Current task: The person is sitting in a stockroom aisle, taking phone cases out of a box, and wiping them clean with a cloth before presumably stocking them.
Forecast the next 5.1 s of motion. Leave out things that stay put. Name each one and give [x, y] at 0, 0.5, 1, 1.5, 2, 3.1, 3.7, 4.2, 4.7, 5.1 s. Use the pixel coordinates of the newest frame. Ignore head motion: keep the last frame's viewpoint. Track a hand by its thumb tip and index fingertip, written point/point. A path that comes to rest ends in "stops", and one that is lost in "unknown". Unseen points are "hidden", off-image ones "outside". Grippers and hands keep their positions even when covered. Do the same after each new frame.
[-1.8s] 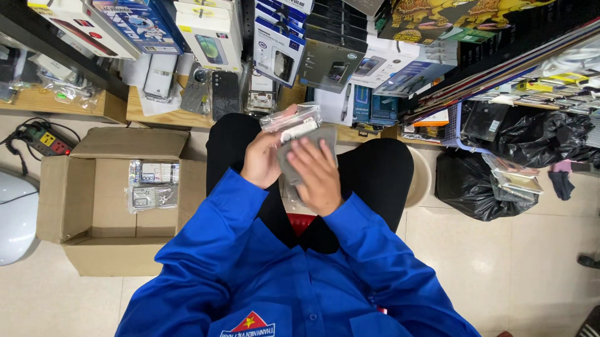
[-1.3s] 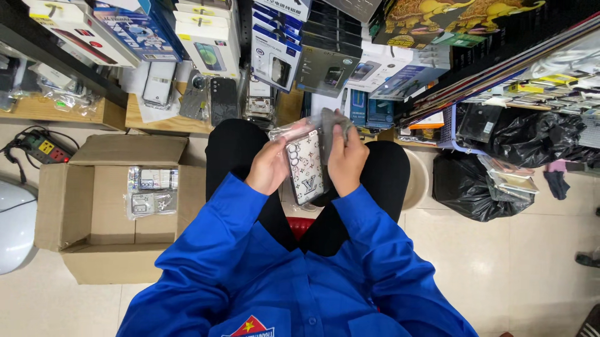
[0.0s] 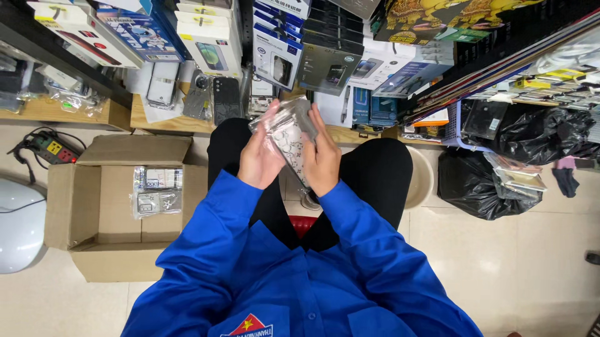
white patterned phone case in clear plastic bag: [291, 140] [295, 138] [299, 137] [296, 141] [294, 141] [303, 162] [291, 127] [260, 111] [283, 120] [264, 115]
grey cleaning cloth: [306, 122] [329, 150] [335, 133] [345, 137] [333, 144] [323, 111] [306, 153] [313, 173] [341, 135] [312, 166]
left hand: [260, 122]/[276, 101] [298, 152]/[299, 125] [299, 147]/[296, 117] [294, 145]/[291, 119] [292, 148]/[290, 122] [301, 149]/[301, 121] [279, 129]/[282, 113] [239, 109]/[233, 93] [292, 141]/[291, 119] [273, 134]/[270, 114]
right hand: [307, 132]/[311, 113] [319, 146]/[323, 164] [339, 124]/[337, 125] [347, 126]/[346, 127] [326, 133]/[329, 130] [313, 129]/[308, 108] [289, 186]/[278, 170] [324, 160]/[319, 158] [339, 137]/[336, 129] [323, 151]/[318, 149]

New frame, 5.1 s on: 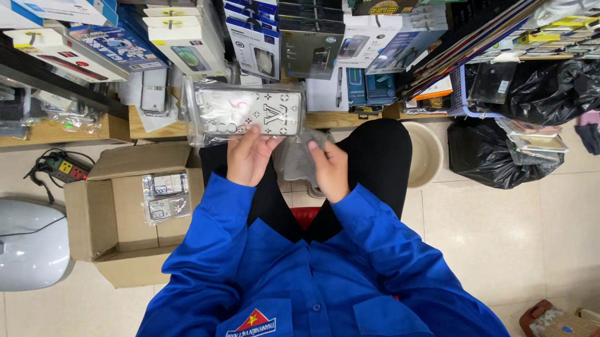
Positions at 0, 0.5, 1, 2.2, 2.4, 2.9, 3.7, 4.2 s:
white patterned phone case in clear plastic bag: [247, 111] [271, 114] [274, 115] [275, 118] [266, 117] [286, 117] [295, 122] [301, 142]
grey cleaning cloth: [304, 157] [316, 140] [293, 153] [286, 152] [293, 147] [290, 148] [285, 149] [320, 109]
left hand: [259, 129]/[254, 109] [282, 125]/[262, 107] [240, 118]/[279, 105] [252, 120]/[246, 92] [246, 118]/[239, 89] [229, 124]/[261, 96] [231, 134]/[271, 103] [297, 167]/[285, 108]
right hand: [312, 140]/[308, 139] [302, 145]/[309, 134] [278, 182]/[262, 168] [271, 183]/[256, 171] [280, 179]/[268, 170] [269, 172]/[256, 160] [276, 166]/[265, 153] [316, 111]/[315, 94]

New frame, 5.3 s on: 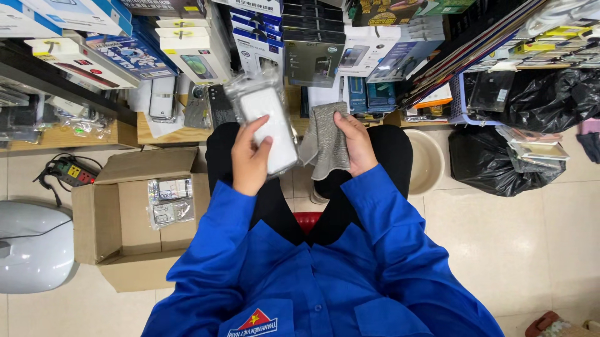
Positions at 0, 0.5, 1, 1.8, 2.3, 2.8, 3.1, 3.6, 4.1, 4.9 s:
white patterned phone case in clear plastic bag: [265, 124] [230, 168] [220, 167] stops
grey cleaning cloth: [325, 139] [312, 151] [303, 165] [314, 180] [303, 180] [315, 153] [315, 156] [313, 160] [315, 169] [322, 162]
left hand: [270, 140]/[269, 119] [229, 177]/[209, 153] [291, 163]/[288, 161] [325, 185]/[315, 142] [303, 151]/[310, 152] [285, 146]/[284, 141] [285, 156]/[277, 151] [281, 160]/[257, 159] [291, 163]/[256, 167] [283, 114]/[309, 137]
right hand: [332, 112]/[328, 117] [318, 124]/[314, 126] [316, 145]/[316, 148] [358, 147]/[336, 124] [327, 165]/[326, 140] [339, 146]/[344, 140] [348, 147]/[358, 145] [358, 153]/[353, 145] [372, 143]/[362, 141] [332, 156]/[325, 131]

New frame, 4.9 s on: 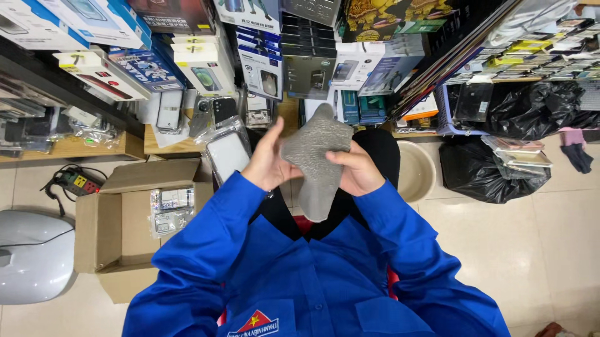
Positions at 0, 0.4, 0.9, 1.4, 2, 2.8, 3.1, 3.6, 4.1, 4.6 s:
white patterned phone case in clear plastic bag: [231, 157] [231, 157] [231, 157] [231, 157] [231, 157] [231, 157] [231, 157] [234, 165] [284, 164] [287, 169]
grey cleaning cloth: [317, 157] [317, 150] [323, 125] [338, 59] [322, 81] [302, 143] [287, 161] [305, 163] [292, 155] [316, 122]
left hand: [282, 113]/[305, 134] [304, 153]/[305, 134] [270, 98]/[286, 115] [251, 14]/[284, 19] [289, 58]/[278, 37] [296, 118]/[290, 123] [275, 140]/[271, 146] [239, 169]/[229, 165] [255, 166]/[284, 150] [281, 185]/[272, 145]
right hand: [327, 153]/[319, 132] [327, 155]/[324, 133] [364, 113]/[352, 110] [386, 27]/[381, 6] [396, 52]/[375, 32] [372, 131]/[304, 114] [319, 148]/[291, 147] [315, 167]/[315, 158] [273, 188]/[261, 163] [325, 135]/[320, 111]

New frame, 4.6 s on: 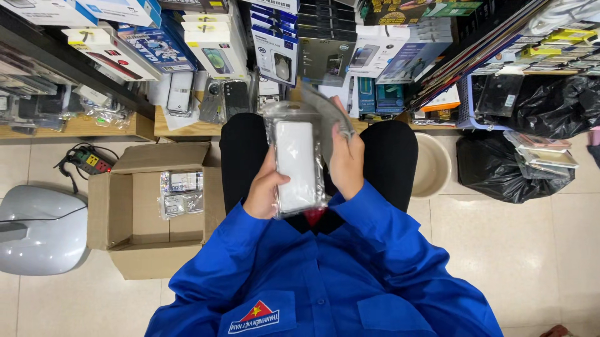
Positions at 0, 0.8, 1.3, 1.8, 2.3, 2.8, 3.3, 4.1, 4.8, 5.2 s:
white patterned phone case in clear plastic bag: [296, 161] [297, 161] [286, 126] [308, 167] [270, 118] [293, 162] [270, 113] [267, 114] [264, 123] [263, 121]
grey cleaning cloth: [330, 112] [309, 127] [296, 161] [313, 124] [282, 172] [302, 114] [283, 173] [298, 170] [315, 173] [323, 173]
left hand: [290, 176]/[282, 133] [294, 170]/[283, 129] [276, 145]/[263, 101] [272, 174]/[293, 133] [216, 131]/[248, 87] [263, 156]/[287, 118] [253, 134]/[241, 87] [265, 135]/[239, 87] [253, 138]/[235, 91] [263, 156]/[228, 106]
right hand: [338, 127]/[334, 100] [307, 148]/[304, 118] [293, 185]/[276, 159] [307, 148]/[298, 114] [275, 198]/[261, 173] [298, 136]/[290, 103] [281, 206]/[259, 188] [292, 196]/[282, 163] [321, 192]/[305, 177] [318, 192]/[316, 160]

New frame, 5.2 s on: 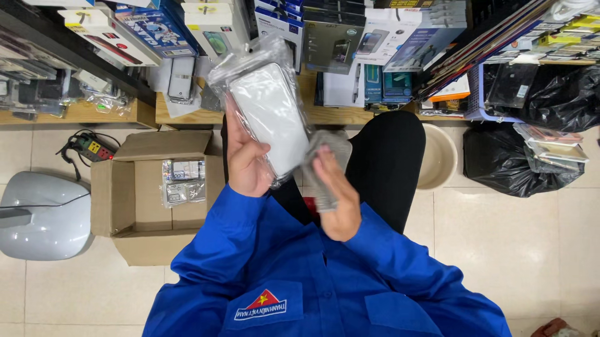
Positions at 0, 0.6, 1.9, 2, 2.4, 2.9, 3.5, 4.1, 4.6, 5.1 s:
white patterned phone case in clear plastic bag: [266, 112] [303, 152] [302, 171] [302, 170] [304, 173] [305, 183] [301, 191] [297, 177] [301, 185] [301, 176]
grey cleaning cloth: [327, 167] [322, 107] [322, 146] [327, 143] [330, 148] [313, 157] [308, 164] [343, 142] [313, 140] [338, 124]
left hand: [266, 147]/[230, 95] [303, 177]/[286, 115] [309, 179]/[323, 150] [309, 175]/[325, 146] [307, 186]/[320, 157] [304, 172]/[305, 125] [301, 189]/[313, 165] [291, 181]/[297, 124] [303, 188]/[308, 146] [276, 135]/[304, 119]
right hand: [322, 186]/[321, 153] [332, 130]/[328, 94] [309, 184]/[303, 143] [314, 175]/[311, 135] [316, 172]/[303, 139] [315, 178]/[305, 143] [309, 195]/[279, 172] [351, 145]/[338, 123] [306, 169]/[303, 133] [337, 138]/[340, 111]

